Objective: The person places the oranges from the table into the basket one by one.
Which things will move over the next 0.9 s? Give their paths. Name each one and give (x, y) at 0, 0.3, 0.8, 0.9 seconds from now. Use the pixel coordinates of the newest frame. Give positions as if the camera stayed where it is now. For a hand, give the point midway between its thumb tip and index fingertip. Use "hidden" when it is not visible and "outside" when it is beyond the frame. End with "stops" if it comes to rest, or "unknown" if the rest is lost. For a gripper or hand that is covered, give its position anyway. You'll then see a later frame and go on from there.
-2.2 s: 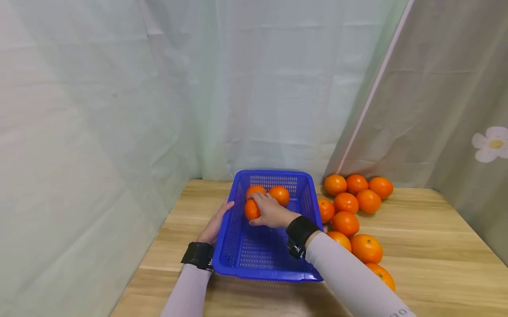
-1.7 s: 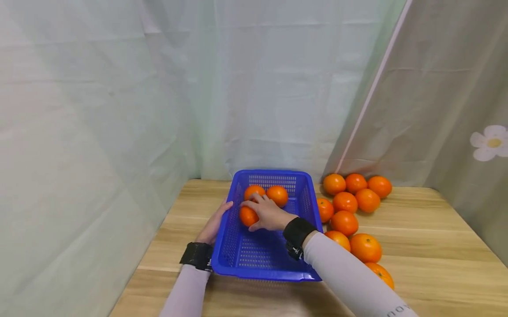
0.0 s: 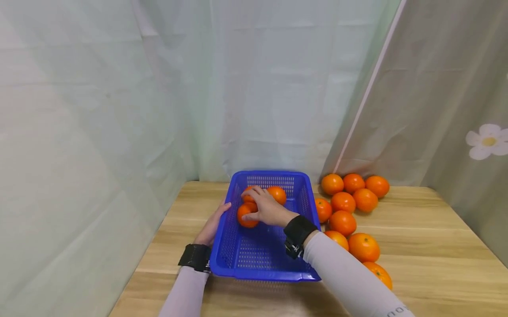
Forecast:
right hand: (234, 207) (232, 200) (234, 187) (237, 184)

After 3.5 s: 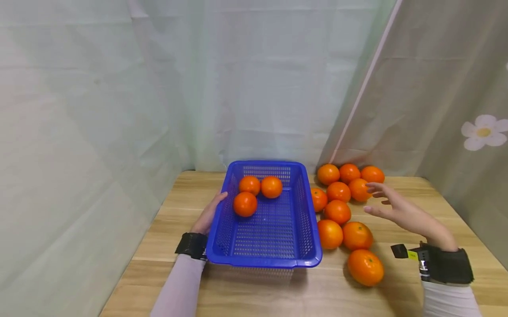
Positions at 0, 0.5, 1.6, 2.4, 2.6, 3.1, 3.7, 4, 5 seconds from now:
orange with pale stem spot: (357, 236) (357, 236) (357, 237) (358, 236) (359, 235) (363, 229) (366, 212) (366, 205) (336, 181)
right hand: (358, 198) (354, 212) (344, 230) (343, 230) (343, 232) (349, 226) (352, 209) (352, 201) (322, 178)

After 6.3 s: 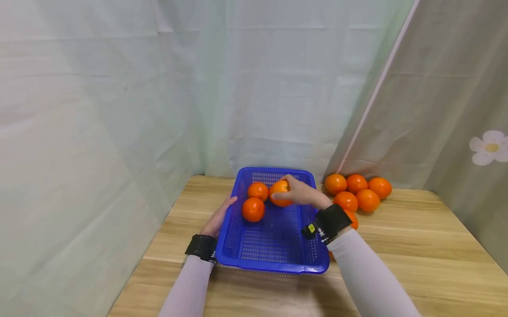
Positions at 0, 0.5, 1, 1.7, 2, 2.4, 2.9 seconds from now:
orange with pale stem spot: (283, 193) (279, 204) (278, 210) stops
right hand: (269, 191) (263, 201) (261, 208) (260, 209) (261, 208) (261, 207) (267, 201)

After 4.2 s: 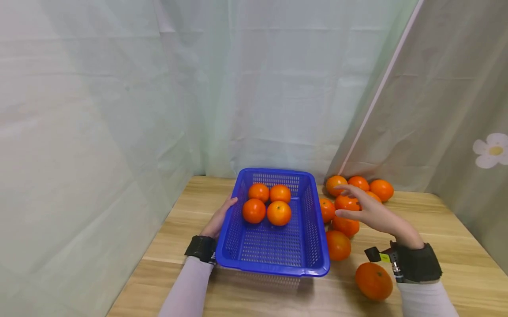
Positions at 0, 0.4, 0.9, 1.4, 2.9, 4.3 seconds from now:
large orange: (374, 281) (374, 281) (374, 281) (374, 281) (373, 250) (319, 199)
right hand: (329, 201) (348, 217) (353, 251) (352, 268) (350, 250) (303, 195)

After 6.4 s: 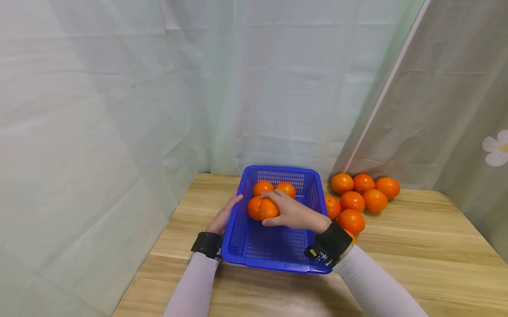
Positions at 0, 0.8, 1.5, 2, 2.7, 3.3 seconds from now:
large orange: (271, 209) (261, 222) (258, 232) stops
right hand: (252, 211) (243, 227) (244, 237) (243, 236) (240, 227) (246, 211)

